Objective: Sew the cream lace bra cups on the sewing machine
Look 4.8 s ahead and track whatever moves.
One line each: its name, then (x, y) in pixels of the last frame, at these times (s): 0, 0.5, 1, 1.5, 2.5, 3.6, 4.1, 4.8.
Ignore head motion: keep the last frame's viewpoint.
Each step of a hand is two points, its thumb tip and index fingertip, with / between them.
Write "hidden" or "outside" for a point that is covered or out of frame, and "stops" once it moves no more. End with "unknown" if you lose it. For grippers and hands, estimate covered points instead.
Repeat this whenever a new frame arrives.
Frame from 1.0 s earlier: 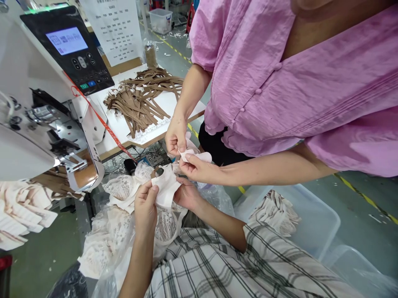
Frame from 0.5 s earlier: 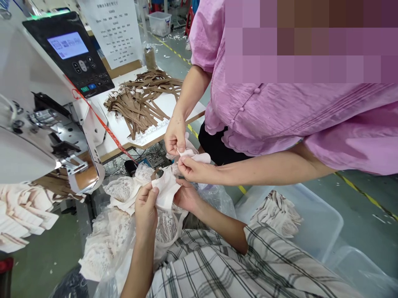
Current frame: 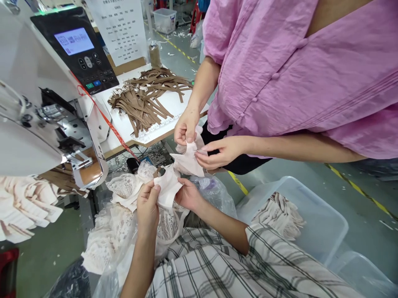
cream lace bra with brown straps: (167, 187) (167, 187) (164, 191) (159, 193) (163, 195) (130, 209) (122, 221) (117, 223)
left hand: (160, 185)/(159, 179) (159, 184)/(157, 179) (153, 187)/(155, 182) (148, 188)/(150, 183) (155, 189)/(156, 181) unknown
right hand: (184, 168)/(181, 176) (176, 180)/(170, 183) (177, 183)/(170, 187) (170, 198)/(174, 215) (166, 189)/(161, 188) (106, 267)/(108, 259) (172, 208)/(174, 210) (165, 186)/(169, 185)

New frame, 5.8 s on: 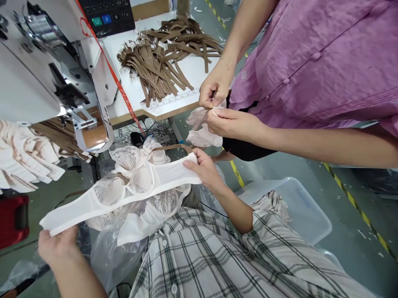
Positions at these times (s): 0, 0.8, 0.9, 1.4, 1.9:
cream lace bra with brown straps: (126, 187) (126, 188) (129, 186) (140, 177) (161, 166)
left hand: (64, 202)/(77, 189) (26, 233)/(23, 212) (25, 232)/(21, 213) (89, 193)/(88, 176) (115, 168)/(119, 149)
right hand: (183, 162)/(188, 159) (182, 164)/(187, 161) (183, 161)/(187, 160) (183, 154)/(184, 157) (191, 152)/(189, 154)

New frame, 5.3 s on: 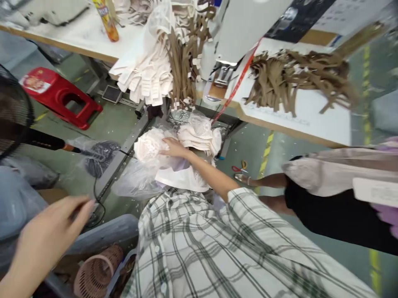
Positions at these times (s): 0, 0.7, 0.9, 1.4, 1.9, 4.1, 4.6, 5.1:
cream lace bra cup piece: (185, 178) (185, 178) (192, 173) (192, 172) (205, 157) hidden (205, 156) (212, 130)
bundle of cream lace pieces in plastic bag: (151, 147) (158, 144) (156, 148) (156, 146) (160, 141) hidden (182, 84) (182, 84)
right hand: (162, 152)/(164, 140) (227, 156)/(226, 154) (223, 163)/(223, 158) (217, 168)/(215, 164) (234, 144)/(235, 147) unknown

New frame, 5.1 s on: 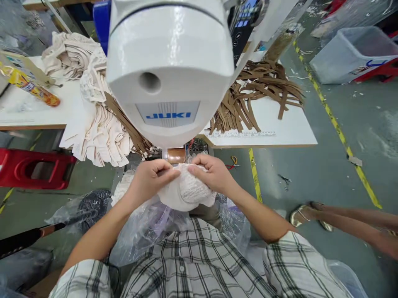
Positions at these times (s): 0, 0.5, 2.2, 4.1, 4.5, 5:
cream lace bra cup piece: (188, 187) (181, 167) (189, 175) (177, 163) (180, 163) (192, 158)
left hand: (178, 171)/(170, 180) (164, 152)/(148, 158) (188, 197)/(194, 183) (154, 148)/(144, 149) (157, 148)/(143, 150) (154, 149)/(150, 153)
right hand: (188, 167)/(194, 172) (182, 149)/(189, 154) (202, 197)/(205, 204) (195, 145)/(184, 143) (198, 157)/(192, 155) (219, 147)/(214, 146)

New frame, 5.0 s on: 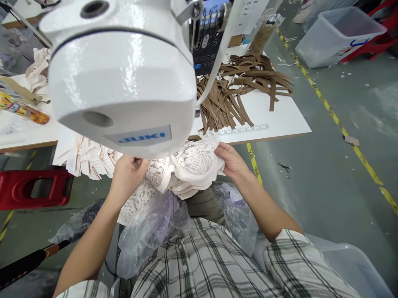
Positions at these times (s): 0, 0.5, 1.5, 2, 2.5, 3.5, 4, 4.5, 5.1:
cream lace bra cup piece: (185, 166) (177, 194) (168, 178) (173, 178) (178, 182) (180, 189) hidden hidden hidden
cream lace bra cup piece: hidden hidden hidden hidden hidden (130, 211) (191, 213) (177, 183) (176, 179)
left hand: (146, 160)/(143, 165) (166, 175)/(163, 179) (147, 161)/(146, 162) (179, 195)/(156, 172) (159, 196)/(163, 184) (120, 217)/(122, 225) (185, 204)/(170, 215) (157, 166)/(154, 169) (152, 163)/(150, 165)
right hand: (212, 150)/(208, 149) (173, 176)/(180, 183) (171, 159)/(184, 164) (181, 161)/(191, 167) (209, 174)/(216, 179) (132, 241)/(155, 227) (198, 214)/(190, 186) (175, 166)/(173, 162) (170, 160)/(176, 156)

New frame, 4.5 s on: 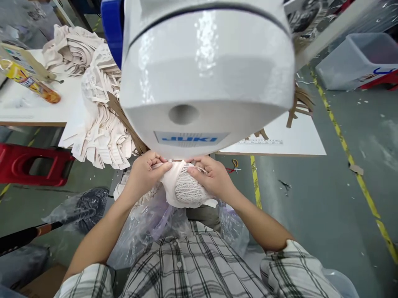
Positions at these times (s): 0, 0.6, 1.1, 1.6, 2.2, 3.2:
cream lace bra cup piece: (188, 185) (187, 180) (180, 178) (184, 178) (201, 227) (189, 200)
left hand: (170, 164)/(165, 167) (164, 160)/(162, 162) (152, 169)/(147, 172) (135, 161)/(132, 171) (200, 234)/(196, 221) (179, 181)/(173, 196)
right hand: (188, 167)/(186, 162) (185, 160)/(190, 157) (189, 195)/(181, 175) (199, 189)/(194, 187) (197, 228)/(188, 230) (194, 260)/(190, 221)

